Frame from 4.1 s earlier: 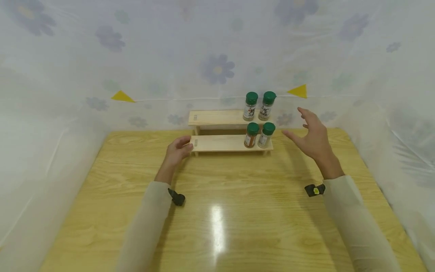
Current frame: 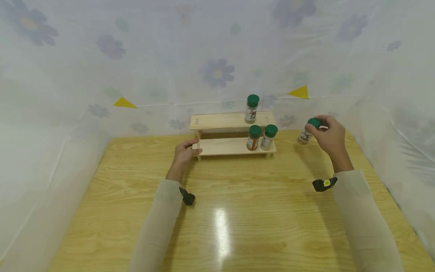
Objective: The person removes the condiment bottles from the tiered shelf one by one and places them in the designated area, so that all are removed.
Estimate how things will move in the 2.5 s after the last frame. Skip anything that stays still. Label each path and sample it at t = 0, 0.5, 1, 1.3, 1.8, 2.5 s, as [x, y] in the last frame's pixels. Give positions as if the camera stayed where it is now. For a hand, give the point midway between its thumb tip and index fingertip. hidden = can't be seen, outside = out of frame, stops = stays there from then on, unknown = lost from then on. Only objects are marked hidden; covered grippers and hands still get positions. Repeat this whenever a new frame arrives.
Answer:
green-capped spice bottle with printed label: [309, 131] [309, 141] [308, 146] stops
right hand: [312, 121] [313, 133] [312, 138] [312, 138] [314, 136] [299, 107]

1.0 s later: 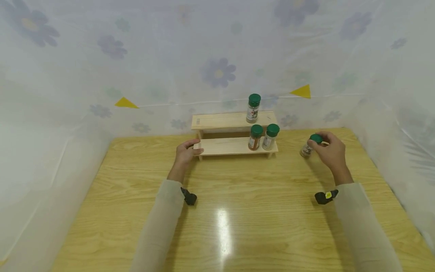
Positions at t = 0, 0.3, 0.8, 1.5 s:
right hand: [315, 137] [315, 138] [316, 136] [301, 106]

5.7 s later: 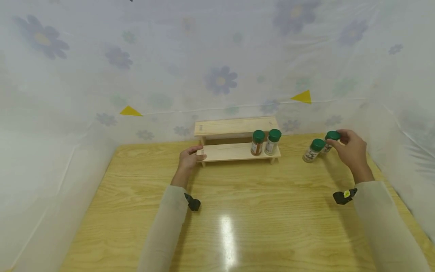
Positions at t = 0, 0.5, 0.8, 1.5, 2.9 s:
right hand: [334, 134] [334, 142] [334, 142] [339, 133] [276, 131]

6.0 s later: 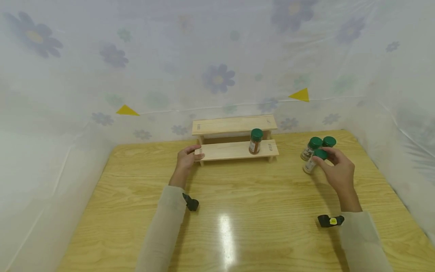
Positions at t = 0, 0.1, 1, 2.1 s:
right hand: [320, 153] [320, 153] [324, 150] [277, 130]

